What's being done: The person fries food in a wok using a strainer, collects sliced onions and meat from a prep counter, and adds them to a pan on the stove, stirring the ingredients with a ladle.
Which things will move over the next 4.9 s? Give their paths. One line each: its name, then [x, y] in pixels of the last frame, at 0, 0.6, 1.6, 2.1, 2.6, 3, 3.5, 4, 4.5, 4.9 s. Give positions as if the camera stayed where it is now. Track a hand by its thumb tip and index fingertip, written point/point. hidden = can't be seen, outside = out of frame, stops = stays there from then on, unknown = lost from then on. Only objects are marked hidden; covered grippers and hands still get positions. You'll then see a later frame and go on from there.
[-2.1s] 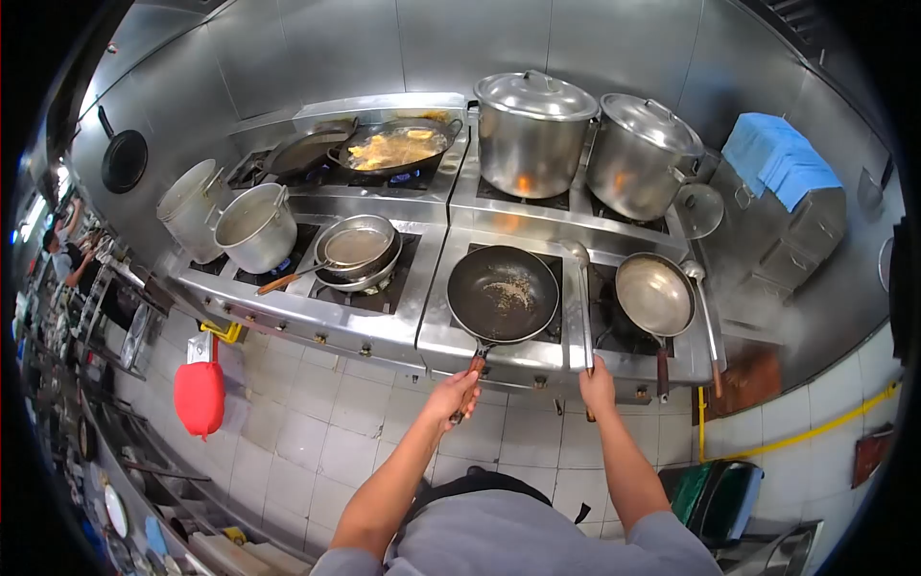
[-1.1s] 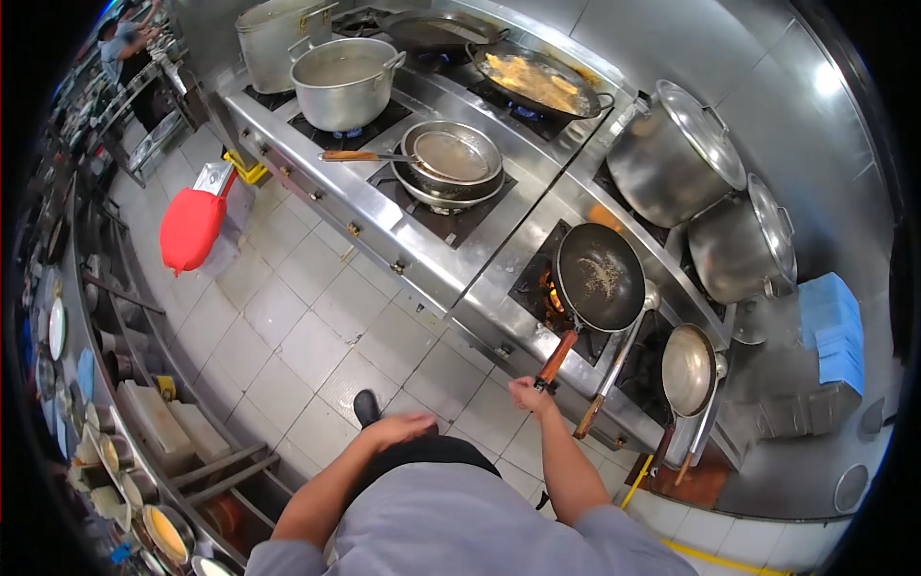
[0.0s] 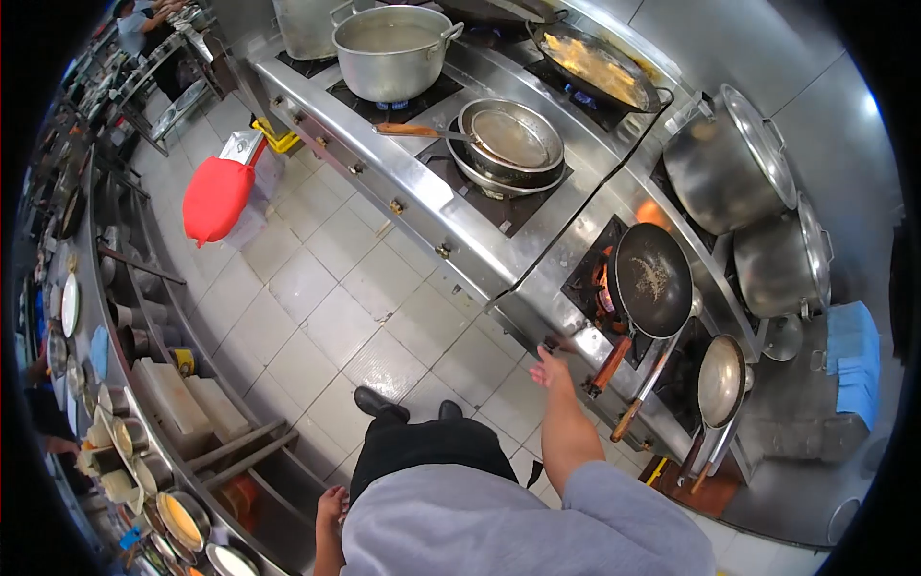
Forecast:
small steel bowl of sliced meat: hidden hidden [73, 378] [73, 378] [72, 377] [61, 343] [105, 245] [171, 221] [275, 237] [301, 188]
small white piece of food: hidden hidden [73, 373] [73, 373] [73, 373] [63, 335] [119, 238] [184, 225] [325, 275] [472, 155]
left hand: [342, 484]/[342, 482] [286, 399]/[290, 398] [157, 354]/[166, 356] [74, 372]/[80, 375] [77, 384]/[81, 389] [66, 358]/[69, 364] [103, 263]/[100, 267] [159, 226]/[156, 226] [256, 228]/[252, 223] [278, 186]/[275, 182]
right hand: [538, 343]/[540, 352] [609, 356]/[608, 355] [210, 198]/[214, 196] [204, 224]/[211, 225] [229, 219]/[233, 221] [125, 223]/[125, 221] [118, 237]/[118, 235] [185, 223]/[188, 219] [328, 285]/[339, 282] [489, 173]/[502, 174]

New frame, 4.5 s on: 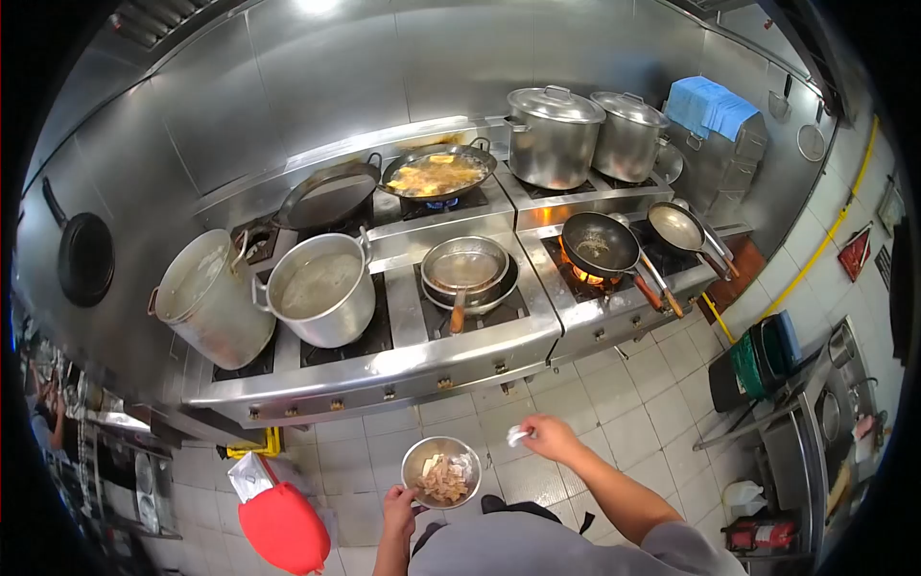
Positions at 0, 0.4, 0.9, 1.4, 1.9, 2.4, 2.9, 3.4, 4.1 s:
small steel bowl of sliced meat: [440, 472] [404, 434] [346, 438] [406, 512] outside outside outside outside hidden
small white piece of food: [517, 435] [513, 290] [449, 176] hidden hidden hidden hidden hidden hidden
left hand: [416, 487]/[408, 488] [384, 452]/[377, 453] [338, 460]/[334, 460] [417, 533]/[415, 536] outside outside outside outside outside
right hand: [525, 436]/[526, 428] [524, 290]/[528, 283] [457, 168]/[461, 166] [446, 232]/[444, 233] [436, 481]/[427, 487] [390, 522]/[381, 526] outside outside outside

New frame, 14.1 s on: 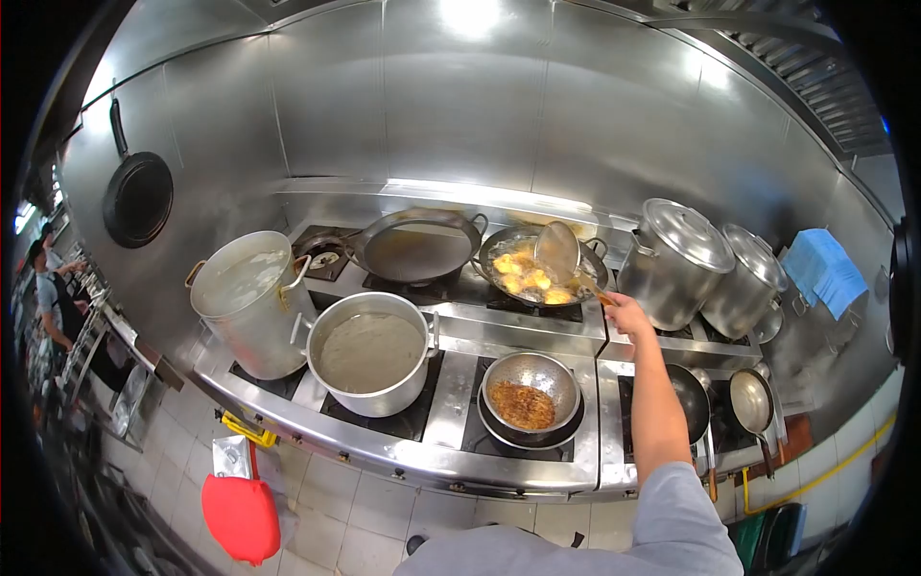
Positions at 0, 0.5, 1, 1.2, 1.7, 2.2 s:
mesh strainer with wooden handle: hidden [552, 258] [579, 263] [567, 275] [563, 269] [548, 258]

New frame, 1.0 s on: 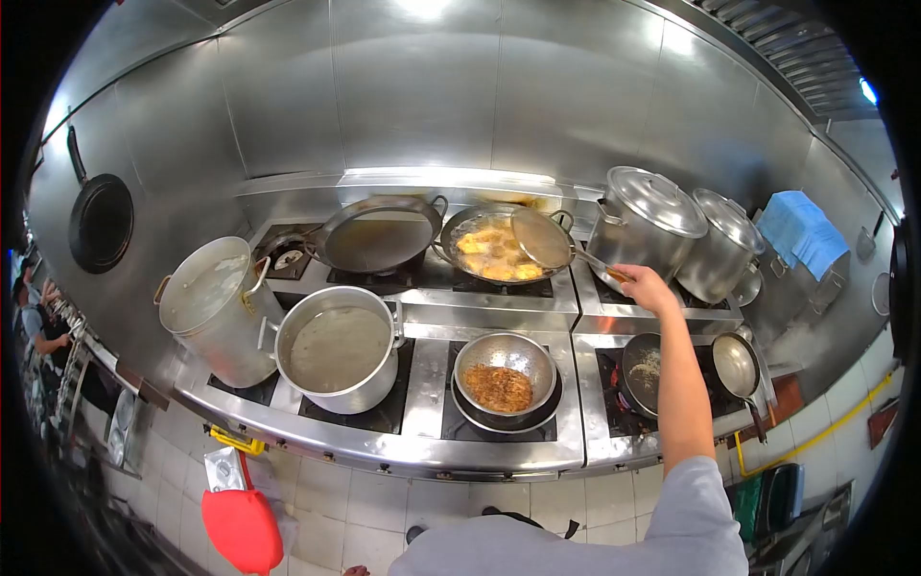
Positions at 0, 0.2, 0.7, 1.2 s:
mesh strainer with wooden handle: [541, 238] [530, 251] [525, 245] [507, 235]
right hand: [625, 286]/[617, 264] [618, 286]/[610, 265] [638, 264]/[624, 245] [625, 268]/[610, 248]

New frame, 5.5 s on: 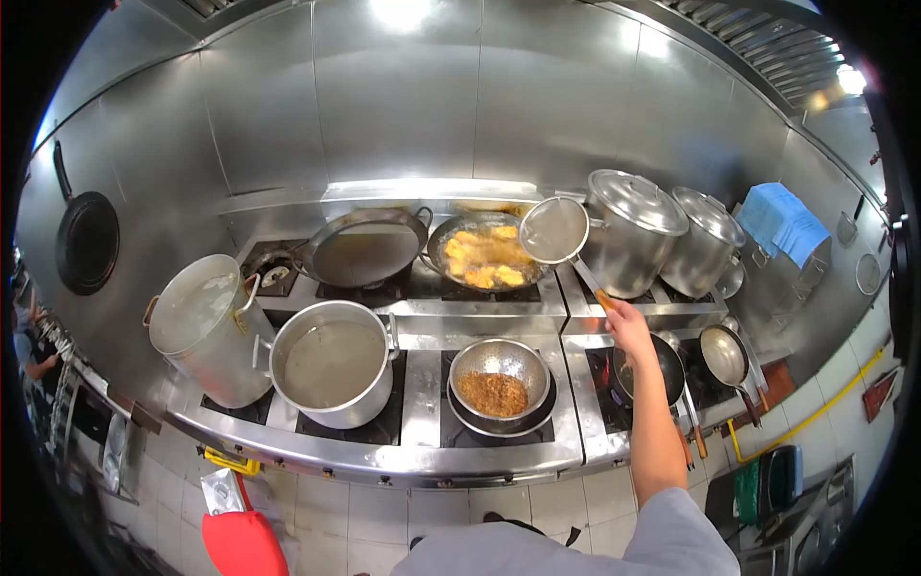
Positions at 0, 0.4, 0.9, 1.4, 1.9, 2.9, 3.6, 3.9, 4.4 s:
long steel ladle: [691, 408] [691, 408] [691, 408] [691, 408] [691, 390] [694, 385] [578, 406] stops
mesh strainer with wooden handle: [554, 230] [502, 374] [500, 376] stops
left hand: [364, 571]/[367, 572] [362, 567]/[364, 567] [360, 542]/[360, 542] outside outside outside outside outside outside
right hand: [612, 319]/[607, 311] [564, 464]/[565, 445] [591, 497]/[580, 490] [668, 447]/[669, 437] [694, 435]/[701, 425] [703, 459]/[694, 443] [570, 465]/[577, 448] [567, 457]/[565, 453] [524, 460]/[518, 459]

